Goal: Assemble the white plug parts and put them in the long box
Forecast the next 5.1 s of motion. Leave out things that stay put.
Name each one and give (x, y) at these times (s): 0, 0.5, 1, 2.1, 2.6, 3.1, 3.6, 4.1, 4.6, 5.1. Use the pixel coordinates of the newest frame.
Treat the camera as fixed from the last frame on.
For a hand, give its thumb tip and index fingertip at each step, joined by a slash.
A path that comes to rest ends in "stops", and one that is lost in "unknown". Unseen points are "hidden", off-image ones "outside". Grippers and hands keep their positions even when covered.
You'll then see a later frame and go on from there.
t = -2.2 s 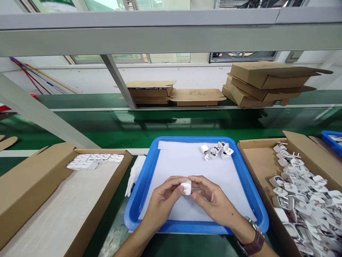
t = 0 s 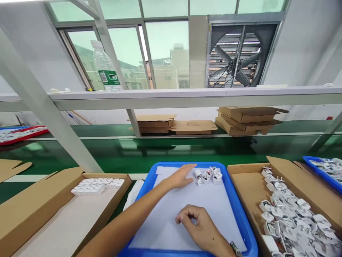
white plug: (198, 174) (185, 189) (177, 206) (178, 210) (177, 215) (176, 216) (177, 219) (177, 222) (176, 219) (123, 198)
left hand: (192, 180)/(197, 167) (184, 189)/(191, 179) (176, 213)/(179, 199) (174, 205)/(177, 202) (174, 215)/(178, 203) (169, 219)/(173, 206) (170, 221)/(173, 206) (173, 215)/(176, 208) (177, 221)/(179, 204) (122, 202)/(124, 189)
right hand: (180, 213)/(176, 225) (186, 204)/(187, 189) (182, 209)/(178, 203) (179, 217)/(173, 210) (178, 220)/(171, 210) (176, 216)/(174, 202) (178, 217)/(172, 203) (178, 214)/(172, 208) (181, 205)/(176, 206) (181, 215)/(180, 212)

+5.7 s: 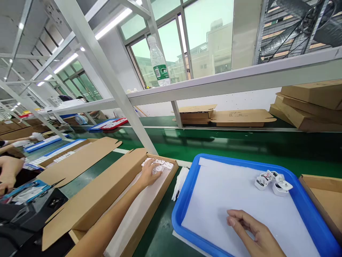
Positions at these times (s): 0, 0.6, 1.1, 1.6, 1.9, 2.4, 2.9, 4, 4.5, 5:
white plug: (261, 182) (261, 182) (250, 177) (228, 203) (230, 214) (224, 210) (228, 216) (228, 219) (226, 217) (226, 216)
left hand: (161, 167)/(160, 163) (219, 160)/(218, 164) (261, 185)/(259, 169) (237, 213)/(236, 201) (236, 224)/(237, 210) (221, 208)/(230, 203) (225, 208)/(231, 210) (228, 228)/(230, 210) (227, 223)/(229, 208) (224, 216)/(227, 205)
right hand: (229, 218)/(225, 212) (241, 229)/(231, 232) (242, 225)/(230, 223) (242, 214)/(244, 204) (240, 214)/(239, 208) (228, 225)/(222, 209) (230, 224)/(225, 213) (231, 224)/(229, 215) (230, 226)/(225, 215) (228, 223)/(221, 212)

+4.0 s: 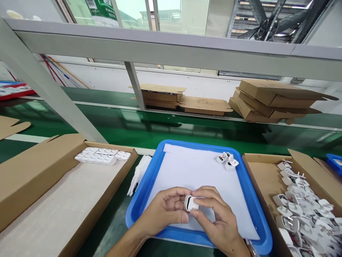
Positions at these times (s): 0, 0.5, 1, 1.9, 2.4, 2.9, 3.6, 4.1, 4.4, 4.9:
white plug: (191, 203) (187, 201) (187, 201) (191, 199) (193, 196) (184, 196) (108, 164) hidden hidden hidden
left hand: (190, 216)/(193, 196) (189, 210)/(192, 194) (187, 204)/(191, 192) (188, 206)/(193, 198) (190, 200)/(193, 194) (186, 204)/(188, 188) (119, 165)/(116, 160) (129, 146)/(125, 144) (202, 158)/(201, 152) (234, 158)/(228, 147)
right hand: (194, 210)/(192, 204) (193, 211)/(188, 204) (191, 209)/(185, 201) (194, 205)/(187, 192) (198, 197)/(190, 187) (198, 198)/(189, 190) (191, 205)/(186, 197) (191, 206)/(186, 211) (194, 206)/(187, 216) (194, 208)/(188, 208)

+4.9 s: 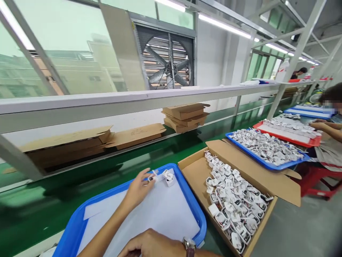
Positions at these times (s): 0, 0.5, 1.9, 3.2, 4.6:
white plug: (152, 177) (119, 237) (121, 253) (123, 256) outside
left hand: (157, 176)/(154, 169) (114, 247)/(117, 228) outside/(110, 243) outside outside/(119, 239)
right hand: outside (129, 229)/(126, 219) outside outside/(110, 244) (119, 242)/(117, 242)

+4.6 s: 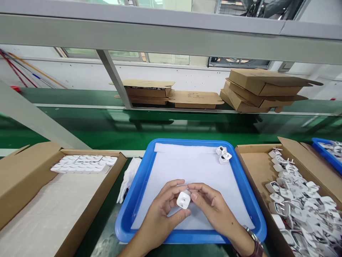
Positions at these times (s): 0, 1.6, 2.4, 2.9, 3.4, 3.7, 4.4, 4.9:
white plug: (183, 200) (99, 171) hidden hidden hidden hidden hidden hidden
white plug: (221, 151) (221, 151) (229, 154) (210, 164) (189, 199) (181, 202) (178, 205) (183, 205)
left hand: (189, 210)/(188, 188) (102, 171)/(102, 166) (229, 165)/(226, 148) (208, 171)/(206, 157) (185, 198)/(191, 183) (180, 202)/(188, 185) (189, 206)/(189, 197) (184, 202)/(188, 195)
right hand: (192, 193)/(185, 188) (183, 205)/(180, 203) (182, 217)/(175, 213) (184, 215)/(179, 212) (194, 201)/(191, 190) (190, 205)/(184, 198) (186, 209)/(185, 204) (187, 212)/(185, 198)

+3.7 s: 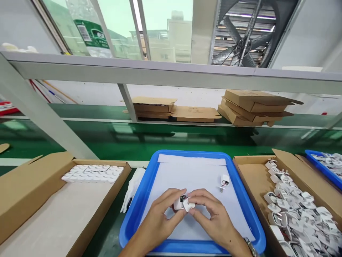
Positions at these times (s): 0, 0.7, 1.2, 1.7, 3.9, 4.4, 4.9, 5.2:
white plug: (183, 203) (183, 207) (187, 207) (188, 204) (91, 157) (61, 186) stops
white plug: (224, 181) (224, 181) (224, 181) (224, 181) (224, 181) (224, 181) (207, 173) (189, 196)
left hand: (182, 208)/(190, 191) (190, 212)/(190, 203) (186, 207)/(189, 201) (186, 209)/(189, 201) (100, 157)/(99, 152) (227, 192)/(227, 176) (210, 176)/(214, 168) (190, 197)/(194, 188)

